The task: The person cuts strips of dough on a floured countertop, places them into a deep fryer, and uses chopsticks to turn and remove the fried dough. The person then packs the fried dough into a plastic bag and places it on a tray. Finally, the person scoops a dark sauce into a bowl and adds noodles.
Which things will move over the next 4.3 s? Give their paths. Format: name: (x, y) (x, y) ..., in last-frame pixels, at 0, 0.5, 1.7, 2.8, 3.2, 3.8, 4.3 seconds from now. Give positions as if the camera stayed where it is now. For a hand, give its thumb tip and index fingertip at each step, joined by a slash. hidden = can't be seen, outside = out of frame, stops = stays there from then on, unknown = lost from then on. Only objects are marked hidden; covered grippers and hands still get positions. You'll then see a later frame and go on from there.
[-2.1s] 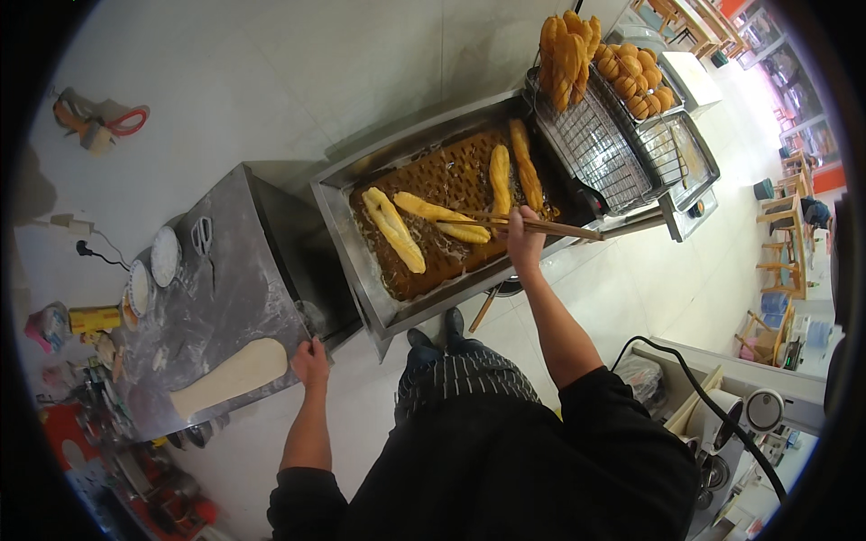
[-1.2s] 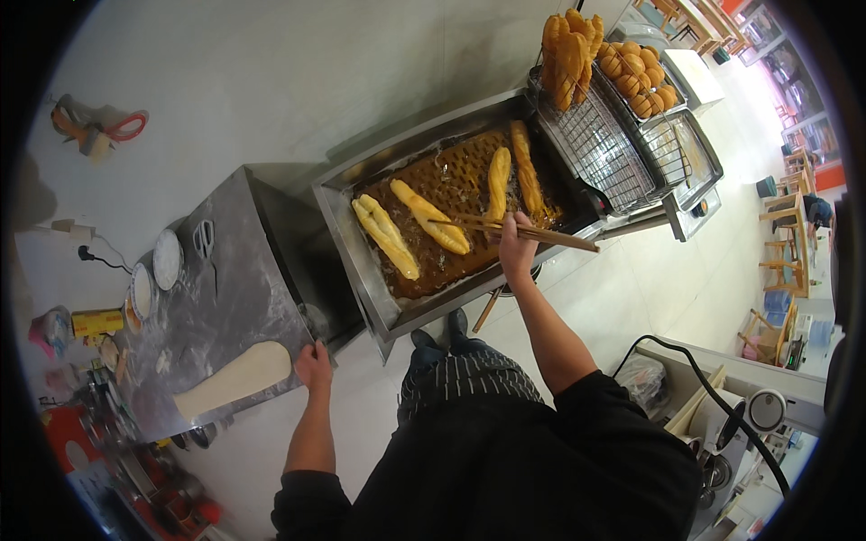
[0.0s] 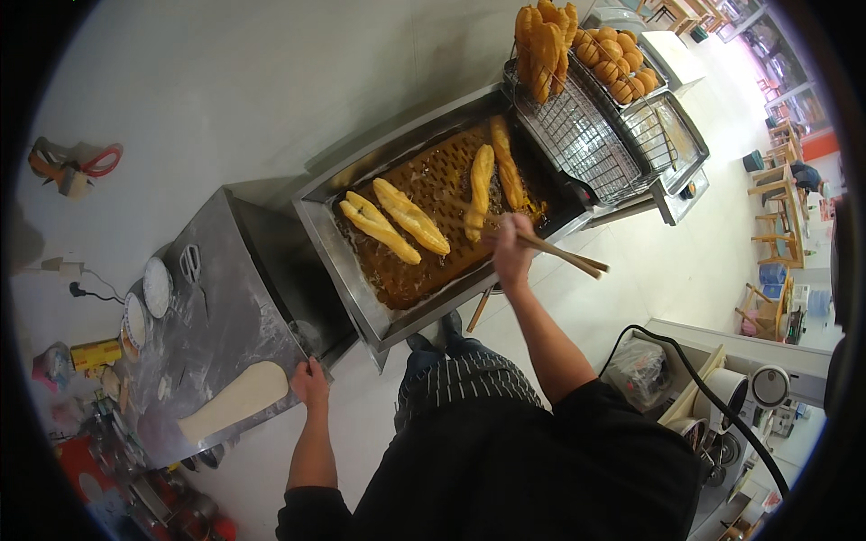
long wooden chopsticks: (530, 242) (535, 209) (585, 195) (535, 233) (580, 219) (547, 216) (546, 205)
dark golden fried dough stick: (507, 165) (507, 165) (506, 167) (492, 187) stops
golden fried dough stick: (479, 192) (470, 198) (433, 194) stops
left hand: (311, 357)/(313, 371) (309, 358)/(311, 372) (307, 357)/(310, 373) (304, 345)/(304, 355) (313, 353)/(315, 363) (329, 374)/(334, 382) (432, 450)/(432, 452)
right hand: (504, 219)/(499, 224) (527, 193)/(524, 195) (577, 178)/(569, 185) (519, 236)/(526, 240) (564, 207)/(564, 220) (529, 212)/(537, 222) (516, 200)/(518, 204)

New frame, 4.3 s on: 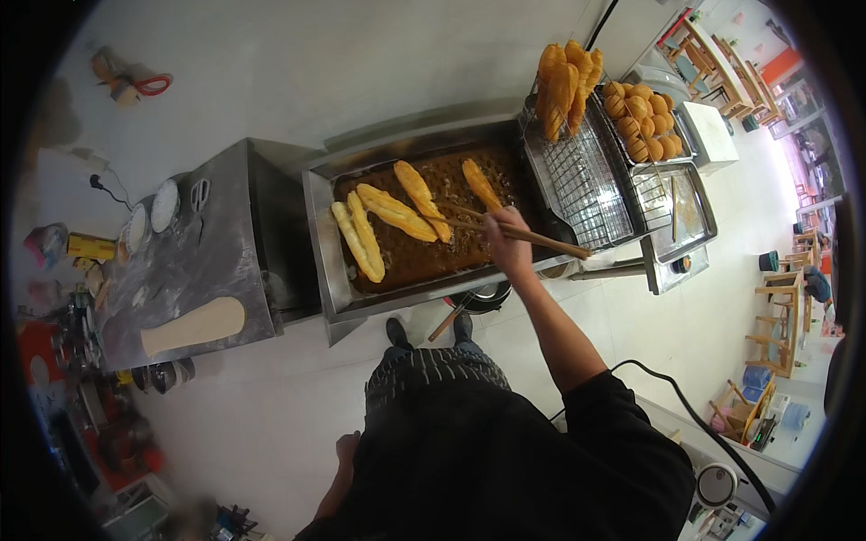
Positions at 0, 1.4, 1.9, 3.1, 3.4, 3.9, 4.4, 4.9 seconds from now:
long wooden chopsticks: (514, 231) (393, 275) (383, 278) (433, 273) (451, 251) (421, 257) (495, 239) (427, 263)
dark golden fried dough stick: (482, 187) (482, 187) (482, 187) (482, 187) (482, 187) (482, 187) (445, 213) (435, 210)
golden fried dough stick: (422, 200) (422, 200) (422, 200) (422, 200) (422, 200) (409, 204) (421, 222) (421, 222)
wide golden fried dough stick: (396, 214) (396, 214) (396, 214) (388, 233) (382, 239) stops
left hand: (356, 436)/(356, 438) (311, 393)/(317, 397) (313, 392)/(320, 397) (308, 387)/(313, 390) (307, 387)/(310, 390) (306, 387)/(309, 389) (310, 388)/(313, 390) (304, 377)/(309, 381)
right hand: (487, 219)/(489, 223) (378, 259)/(383, 266) (372, 265)/(376, 272) (420, 251)/(421, 256) (430, 232)/(433, 236) (406, 241)/(406, 240) (488, 221)/(483, 228) (409, 244)/(411, 245)

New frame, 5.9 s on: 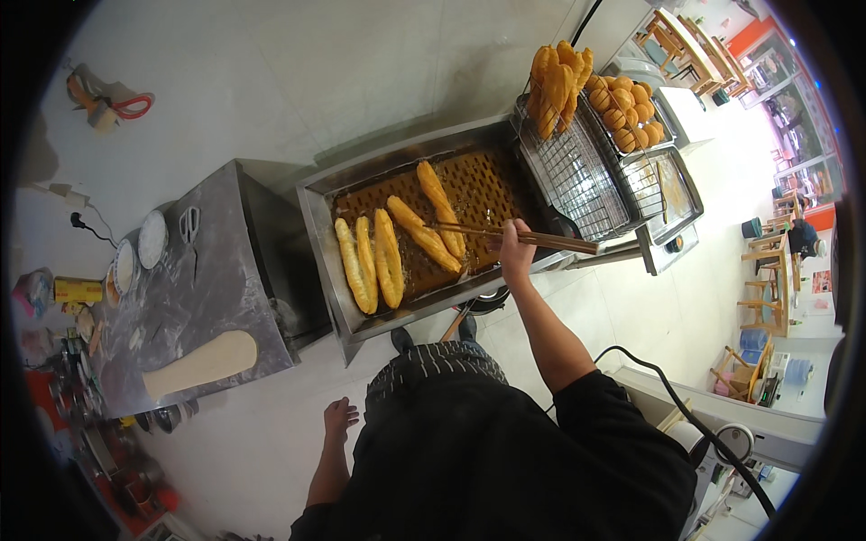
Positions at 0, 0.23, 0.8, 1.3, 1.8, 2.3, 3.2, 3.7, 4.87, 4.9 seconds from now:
long wooden chopsticks: (520, 237) (507, 222) (541, 228) (540, 189) (533, 201) (539, 243) (613, 239) (706, 148) (648, 153) (648, 153)
dark golden fried dough stick: (441, 210) (445, 202) (468, 197) (462, 208) (459, 212) (455, 217) (537, 171) (632, 82) (596, 90) (596, 90)
left hand: (346, 398)/(349, 401) (355, 405)/(354, 406) (361, 396)/(361, 400) (354, 391)/(356, 395) (365, 417)/(360, 418) (341, 381)/(339, 383) (349, 365)/(348, 370) (373, 381)/(369, 382) (390, 382)/(385, 385) (388, 382)/(383, 385)
right hand: (506, 222)/(501, 233) (491, 208)/(492, 210) (531, 211)/(528, 220) (544, 177)/(544, 179) (537, 189)/(536, 192) (545, 233)/(541, 233) (632, 235)/(626, 229) (726, 157)/(717, 149) (662, 152)/(653, 149) (661, 152)/(652, 148)

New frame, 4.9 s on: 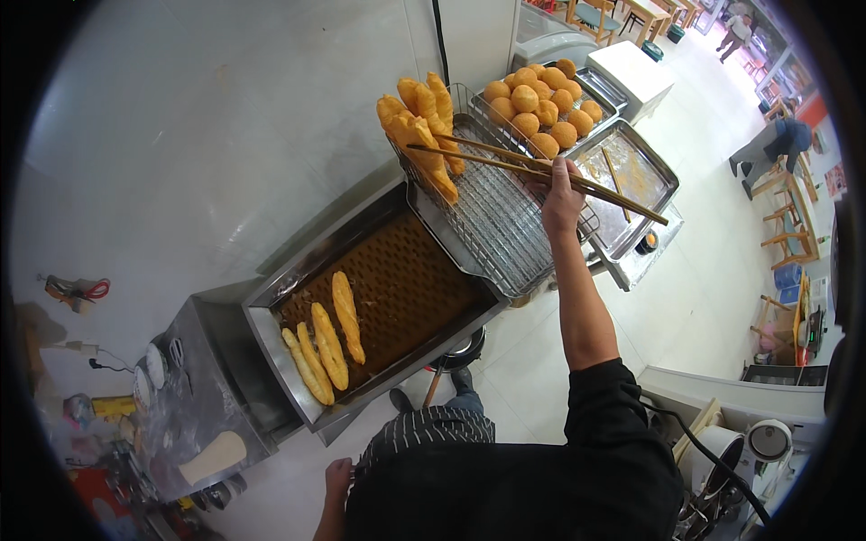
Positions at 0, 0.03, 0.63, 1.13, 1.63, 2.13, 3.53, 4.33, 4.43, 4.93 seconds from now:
long wooden chopsticks: (544, 169) (543, 169) (481, 318) (364, 355) (389, 350) (345, 400) (330, 421) (378, 379) (371, 383) (435, 307)
golden fried dough stick: (348, 316) (348, 316) (348, 316) (348, 316) (323, 327) (327, 341) stops
left hand: (350, 460)/(351, 461) (350, 459)/(351, 461) (345, 468)/(348, 469) (315, 481)/(319, 481) (308, 484)/(313, 485) (306, 461)/(311, 461) (308, 484)/(315, 484) (301, 487)/(307, 487) (300, 484)/(305, 484) (304, 479)/(308, 479)
right hand: (560, 160)/(551, 159) (559, 160)/(549, 159) (466, 307)/(462, 310) (341, 340)/(344, 340) (374, 336)/(373, 339) (326, 392)/(329, 392) (309, 405)/(312, 406) (373, 367)/(370, 371) (361, 370)/(359, 375) (429, 292)/(427, 298)

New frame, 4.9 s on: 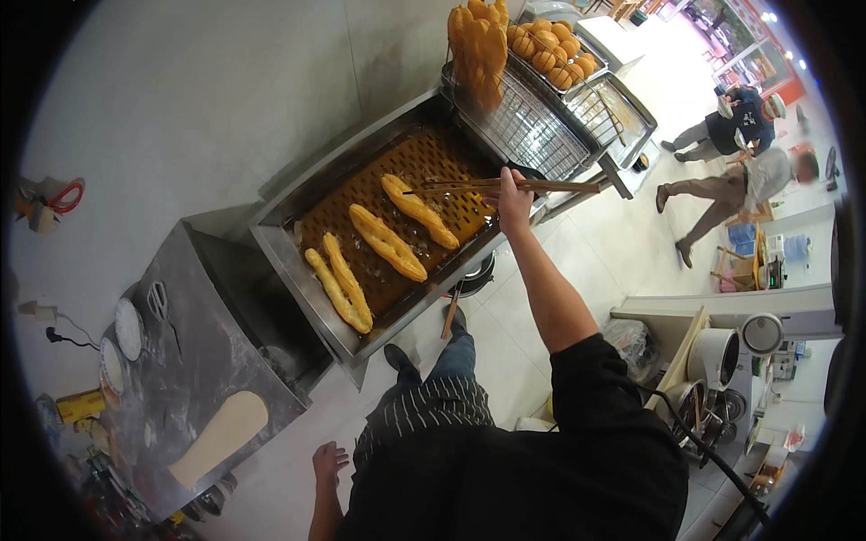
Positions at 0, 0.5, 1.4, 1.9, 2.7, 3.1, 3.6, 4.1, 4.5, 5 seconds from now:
long wooden chopsticks: (507, 185) (480, 148) (524, 206) (595, 143) (592, 74) (586, 75) (618, 88) (590, 201) (510, 253) (427, 267)
golden fried dough stick: (419, 211) (430, 204) (447, 199) (518, 105) (545, 36) (536, 37) hidden hidden hidden hidden
left hand: (332, 444)/(335, 445) (377, 448)/(379, 449) (369, 440)/(369, 441) (366, 416)/(370, 418) (422, 370)/(424, 378) (431, 367)/(430, 375) (424, 350)/(423, 359) (394, 349)/(390, 355) (361, 406)/(362, 410) (353, 454)/(357, 456)
right hand: (503, 170)/(498, 178) (468, 140)/(466, 146) (542, 198)/(533, 202) (620, 143)/(612, 141) (604, 69)/(594, 67) (595, 69)/(583, 70) (624, 80)/(613, 79) (565, 182)/(562, 192) (476, 236)/(478, 242) (402, 259)/(403, 258)

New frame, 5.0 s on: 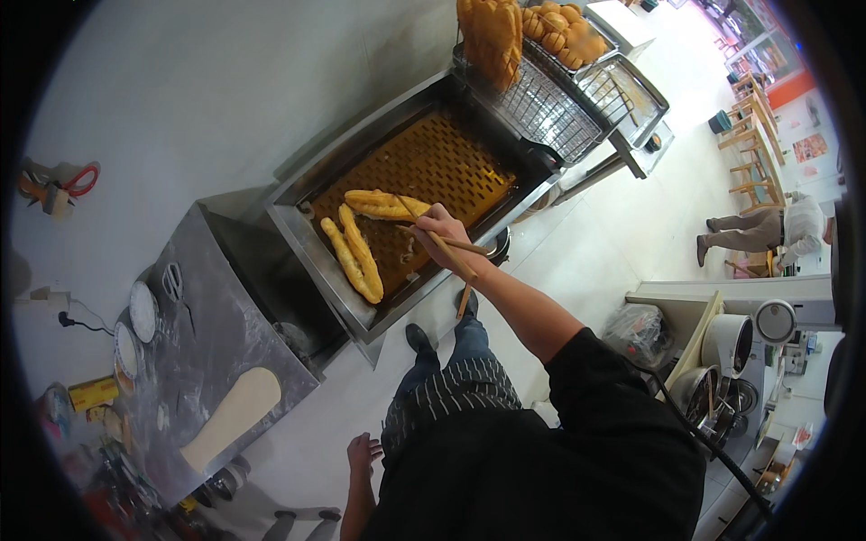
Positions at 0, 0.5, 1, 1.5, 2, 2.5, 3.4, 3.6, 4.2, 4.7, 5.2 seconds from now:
long wooden chopsticks: (441, 239) (480, 234) (416, 302) (461, 242) (488, 229) (607, 135) hidden hidden hidden hidden hidden
left hand: (366, 433)/(370, 436) (367, 433)/(372, 435) (362, 437)/(366, 437) (360, 431)/(365, 431) (360, 427)/(363, 429) (404, 417)/(406, 417) (438, 534)/(436, 532) outside (480, 533)/(474, 529) outside/(504, 532) outside
right hand: (416, 232)/(417, 230) (445, 216)/(448, 229) (384, 286)/(388, 287) (460, 225)/(454, 227) (456, 214)/(457, 228) (593, 127)/(594, 134) (335, 442)/(340, 440) (264, 503)/(268, 504) outside outside outside

